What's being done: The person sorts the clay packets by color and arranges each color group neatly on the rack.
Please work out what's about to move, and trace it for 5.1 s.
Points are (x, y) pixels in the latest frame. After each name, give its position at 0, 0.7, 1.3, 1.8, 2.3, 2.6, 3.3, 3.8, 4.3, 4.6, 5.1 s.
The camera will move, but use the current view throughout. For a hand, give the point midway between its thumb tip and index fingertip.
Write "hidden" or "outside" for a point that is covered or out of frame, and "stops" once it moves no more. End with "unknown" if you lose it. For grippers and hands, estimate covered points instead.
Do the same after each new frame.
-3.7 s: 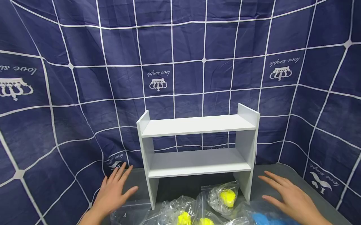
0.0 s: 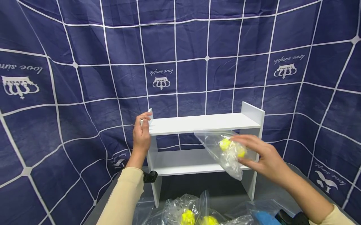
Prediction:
yellow clay packet in clear bag: (231, 151) (231, 114) stops
yellow clay packet in clear bag: (209, 221) (209, 221) (209, 221) (209, 221) (209, 221) (209, 221) (210, 221) (212, 219) (213, 206) (212, 187) (215, 134)
right hand: (235, 152) (232, 112) (234, 108) (233, 127) (211, 185) (211, 211) outside (211, 220) (214, 207) (215, 187) (220, 135)

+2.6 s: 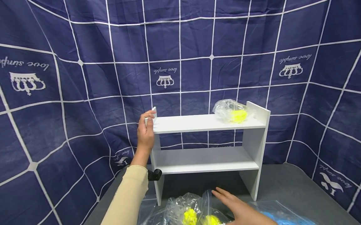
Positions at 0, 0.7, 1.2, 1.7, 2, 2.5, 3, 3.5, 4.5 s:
yellow clay packet in clear bag: (212, 220) (213, 220) (215, 218) (217, 206) (216, 186) (220, 134) (209, 104) (208, 114) (208, 116)
right hand: (214, 210) outside (214, 220) (218, 206) (218, 187) (225, 134) (212, 102) (208, 112) (197, 162)

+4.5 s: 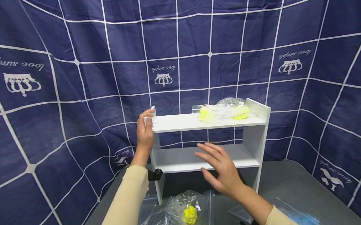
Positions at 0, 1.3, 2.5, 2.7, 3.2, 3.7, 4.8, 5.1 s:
yellow clay packet in clear bag: (189, 214) (188, 214) (188, 209) (188, 202) (186, 171) (182, 118) (176, 117) (176, 117)
right hand: (197, 162) (185, 217) (186, 213) (186, 206) (184, 174) (181, 119) (173, 114) (175, 114)

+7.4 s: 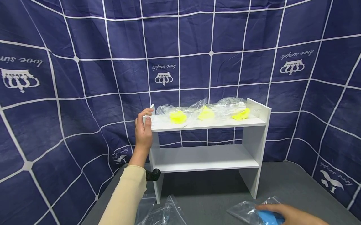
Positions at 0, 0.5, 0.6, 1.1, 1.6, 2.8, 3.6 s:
blue clay packet in clear bag: hidden (268, 216) (268, 215) (256, 194) (241, 168) (233, 154) (232, 154)

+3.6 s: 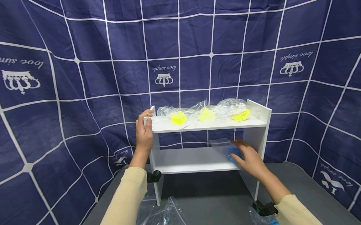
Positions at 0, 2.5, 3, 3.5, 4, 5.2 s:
blue clay packet in clear bag: (274, 222) (279, 223) (264, 217) (245, 198) (238, 166) (231, 151)
right hand: (231, 151) outside (261, 223) (240, 202) (234, 169) (228, 151)

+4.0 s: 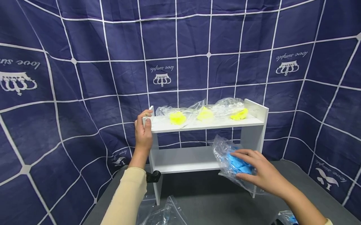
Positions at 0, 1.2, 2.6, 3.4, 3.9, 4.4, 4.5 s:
blue clay packet in clear bag: (237, 164) (230, 150) stops
right hand: (233, 167) (227, 150) (265, 181) unknown

